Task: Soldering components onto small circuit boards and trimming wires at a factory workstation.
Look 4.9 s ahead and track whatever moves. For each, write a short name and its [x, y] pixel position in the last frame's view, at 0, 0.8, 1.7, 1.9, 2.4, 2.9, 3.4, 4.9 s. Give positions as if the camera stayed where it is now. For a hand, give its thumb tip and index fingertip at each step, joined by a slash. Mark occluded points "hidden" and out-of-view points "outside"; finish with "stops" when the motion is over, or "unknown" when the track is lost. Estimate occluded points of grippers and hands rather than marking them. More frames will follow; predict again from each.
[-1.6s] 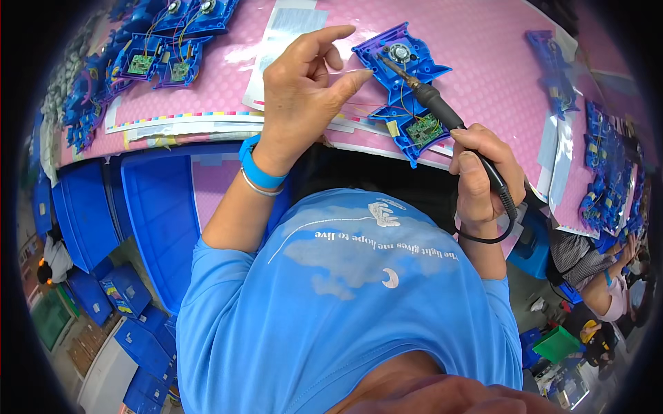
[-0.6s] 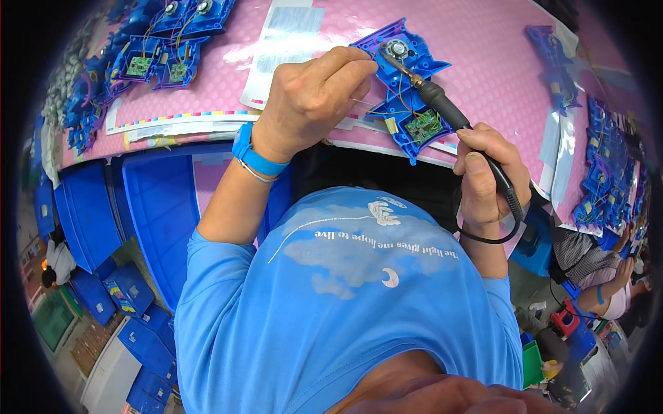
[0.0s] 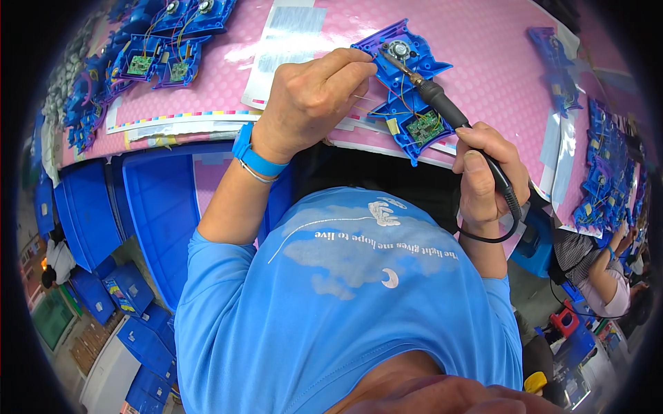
black soldering iron: [443, 106] [461, 114] [461, 112] [458, 111] [468, 114] [473, 116] [517, 123] [466, 85]
thin solder wire: [359, 97] [371, 129] [380, 104] [381, 101] [379, 98] [375, 99] [381, 120] hidden
blue toy housing with speaker and circuit board: [406, 92] [406, 92] [406, 92] [406, 92] [406, 92] [406, 92] [406, 88] [557, 71]
left hand: [362, 81]/[368, 70] [354, 122]/[373, 116] [383, 81]/[392, 69] [382, 80]/[391, 68] [382, 79]/[391, 69] [381, 80]/[390, 69] [375, 108]/[397, 97] [449, 130]/[450, 121]
right hand: [465, 156]/[462, 133] [484, 169]/[481, 144] [486, 164]/[482, 140] [483, 161]/[479, 137] [490, 170]/[488, 144] [495, 170]/[492, 143] [533, 180]/[533, 149] [598, 186]/[610, 190]

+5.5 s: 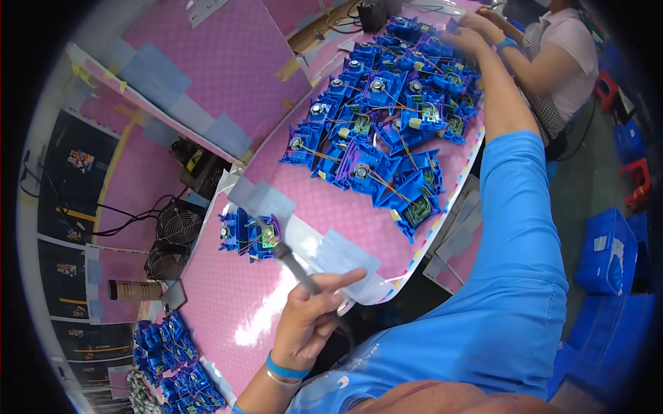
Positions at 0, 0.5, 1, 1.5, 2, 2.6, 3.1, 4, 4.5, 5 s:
black soldering iron: [296, 269] [338, 212] [275, 256] [234, 316] [216, 360] [214, 377] [218, 385] [219, 378] [220, 371] [218, 378]
large pile of blue toy housings: [385, 116] [390, 130] [357, 175] [300, 233] [252, 289] [259, 282] [249, 288] stops
small pile of blue toy housings: hidden hidden [371, 75] [371, 75] [371, 75] [371, 75] [405, 69] [368, 119] [348, 156] [304, 203]
left hand: [338, 300]/[341, 282] [383, 239]/[376, 210] [318, 270]/[313, 242] [260, 322]/[256, 297] [235, 356]/[229, 339] [234, 371]/[230, 359] [238, 386]/[241, 373] [234, 374]/[232, 366] [239, 366]/[236, 353] [234, 373]/[233, 362]
right hand: [442, 35]/[453, 33] [456, 65]/[456, 62] [434, 93]/[437, 87] [346, 188]/[368, 175] [263, 258]/[291, 232] [315, 59]/[323, 47] [438, 6]/[445, 1] [389, 51]/[383, 49] [357, 98]/[357, 89] [349, 74]/[346, 44]

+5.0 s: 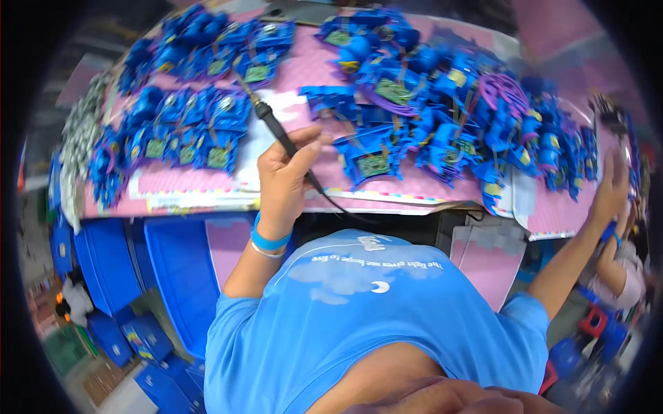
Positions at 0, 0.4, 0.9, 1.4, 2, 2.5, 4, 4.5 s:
black soldering iron: [276, 128] [356, 159] [461, 189] [471, 166] [435, 143] [415, 138] [337, 142] [327, 137]
thin solder wire: hidden hidden hidden hidden hidden [298, 91] hidden [278, 182]
blue toy housing with speaker and circuit board: [222, 129] [222, 129] [222, 129] [192, 129] [174, 135] stops
blue toy housing with speaker and circuit board: [354, 135] [354, 135] [354, 135] [354, 135] [354, 135] [346, 134] [297, 169] [298, 167]
left hand: [317, 142]/[319, 129] [373, 215]/[378, 181] [295, 138]/[297, 128] [224, 114]/[224, 99] [215, 114]/[211, 97] [312, 106]/[319, 89] [263, 175]/[277, 151] [290, 185]/[293, 170]
right hand: [607, 156]/[616, 148] [382, 200]/[345, 188] [434, 200]/[441, 178] [448, 203]/[453, 163] [395, 175]/[414, 156] [397, 163]/[389, 150] [329, 177]/[327, 163] [322, 170]/[321, 159]

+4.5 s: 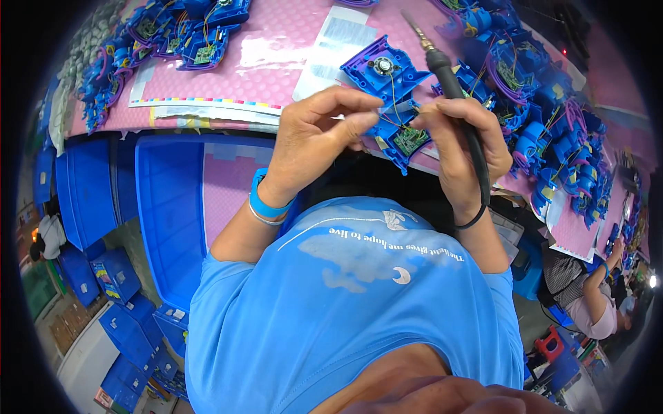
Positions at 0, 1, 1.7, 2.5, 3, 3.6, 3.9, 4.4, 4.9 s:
black soldering iron: [450, 85] [438, 127] [445, 130] [423, 117] [426, 116] [432, 119] [430, 118] [430, 118] [439, 124]
thin solder wire: [357, 113] [355, 86] [358, 84] [345, 83] [338, 80] [354, 124] [358, 116] [356, 115] [353, 129]
left hand: [375, 121]/[380, 106] [349, 90]/[349, 81] [347, 91]/[346, 72] [339, 89]/[335, 67] [338, 89]/[334, 63] [352, 96]/[357, 87] [355, 94]/[357, 85] [354, 95]/[353, 87] [341, 107]/[358, 98]
right hand: [426, 116]/[436, 105] [448, 163]/[455, 136] [450, 165]/[456, 139] [436, 148]/[437, 123] [437, 147]/[439, 125] [443, 152]/[446, 130] [442, 148]/[443, 123] [443, 150]/[444, 126] [453, 157]/[457, 133]

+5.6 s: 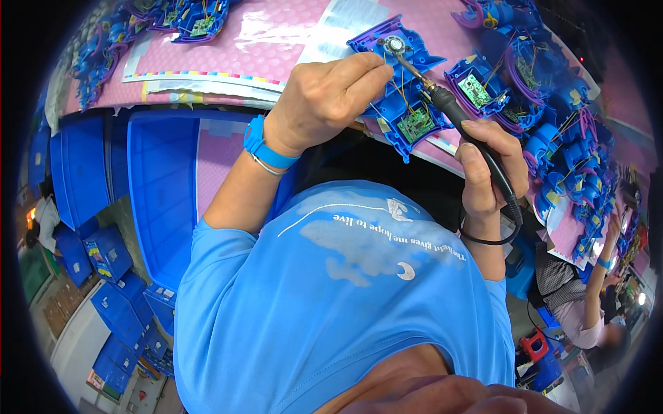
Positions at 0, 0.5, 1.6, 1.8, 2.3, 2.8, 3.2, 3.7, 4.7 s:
black soldering iron: [454, 113] [450, 109] [485, 105] [497, 106] [521, 133] [546, 132] [551, 123] [525, 125] [478, 107]
thin solder wire: [374, 110] [374, 105] [364, 101] [366, 115] [321, 63] [270, 17] [481, 52] [393, 100] [395, 95]
blue toy housing with speaker and circuit board: [402, 89] [402, 89] [401, 88] [399, 85] [289, 14] [237, 8] stops
blue toy housing with speaker and circuit board: [480, 75] [480, 75] [480, 75] [480, 75] [480, 75] [480, 75] [476, 68] [439, 91] [411, 94]
left hand: [377, 85]/[387, 71] [378, 81]/[387, 66] [372, 98]/[381, 81] [364, 117]/[384, 98] [250, 14]/[269, 8] outside [478, 47]/[495, 35] [403, 101]/[399, 86] [396, 79]/[402, 64]
right hand: [460, 147]/[468, 126] [456, 141]/[463, 122] [485, 144]/[485, 123] [501, 142]/[499, 115] [522, 165]/[521, 142] [538, 156]/[542, 137] [525, 136]/[538, 129] [495, 139]/[510, 132] [445, 128]/[459, 116]

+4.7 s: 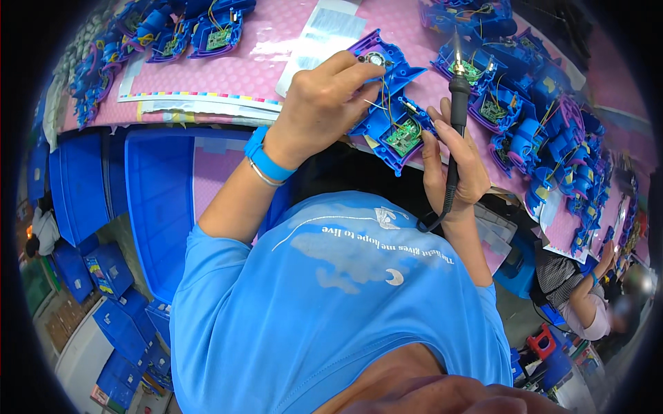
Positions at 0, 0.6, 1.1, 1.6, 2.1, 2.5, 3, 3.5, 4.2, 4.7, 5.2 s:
black soldering iron: [458, 109] [455, 110] [445, 127] [433, 127] [439, 128] [424, 116] [417, 113] [418, 114] [422, 114] [419, 114] [426, 117]
thin solder wire: [375, 105] [341, 115] [349, 73] [353, 74] [351, 72] [339, 73] [339, 72] [326, 95] [340, 115] [341, 111] [340, 110]
left hand: [376, 88]/[380, 74] [323, 125]/[327, 104] [343, 80]/[347, 47] [345, 81]/[347, 50] [345, 79]/[345, 48] [334, 78]/[332, 48] [335, 78]/[335, 48] [325, 84]/[330, 54] [344, 89]/[348, 80] stops
right hand: [428, 132]/[439, 119] [429, 135]/[441, 123] [453, 170]/[457, 135] [440, 165]/[442, 137] [449, 170]/[455, 140] [438, 151]/[441, 126] [431, 147]/[432, 121] [434, 148]/[433, 121] [438, 148]/[439, 122] [435, 148]/[437, 122] [441, 152]/[444, 126]

